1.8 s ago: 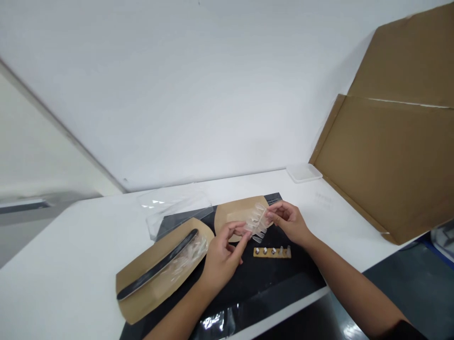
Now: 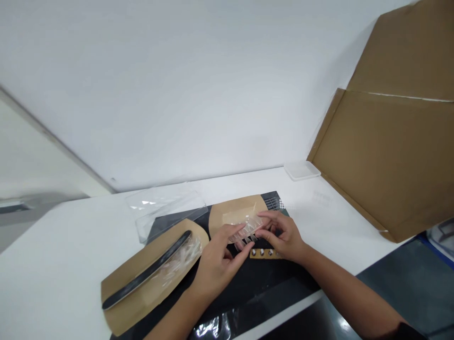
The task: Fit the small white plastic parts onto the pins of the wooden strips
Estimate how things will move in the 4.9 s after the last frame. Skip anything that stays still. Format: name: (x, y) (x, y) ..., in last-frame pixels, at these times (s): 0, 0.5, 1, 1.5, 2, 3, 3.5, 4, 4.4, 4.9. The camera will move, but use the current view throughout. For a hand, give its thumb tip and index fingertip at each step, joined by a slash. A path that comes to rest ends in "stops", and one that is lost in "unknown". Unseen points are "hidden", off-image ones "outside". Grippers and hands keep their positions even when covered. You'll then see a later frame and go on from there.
clear plastic strip of small white parts: (248, 230) (248, 229) (249, 227) (247, 229) (246, 230) (260, 210) (290, 203) hidden hidden hidden
left hand: (249, 243)/(245, 226) (245, 240)/(245, 228) (244, 239)/(244, 228) (244, 239)/(245, 225) (243, 238)/(242, 226) (240, 235)/(239, 221) (232, 236)/(245, 219) (236, 239)/(253, 227) (242, 251)/(264, 235) (261, 258)/(264, 255)
right hand: (257, 234)/(256, 216) (255, 237)/(254, 219) (256, 235)/(254, 221) (255, 235)/(253, 225) (256, 235)/(251, 220) (274, 213)/(272, 209) (297, 201)/(299, 191) (295, 209)/(288, 215) (300, 221)/(291, 205) (289, 230)/(284, 220)

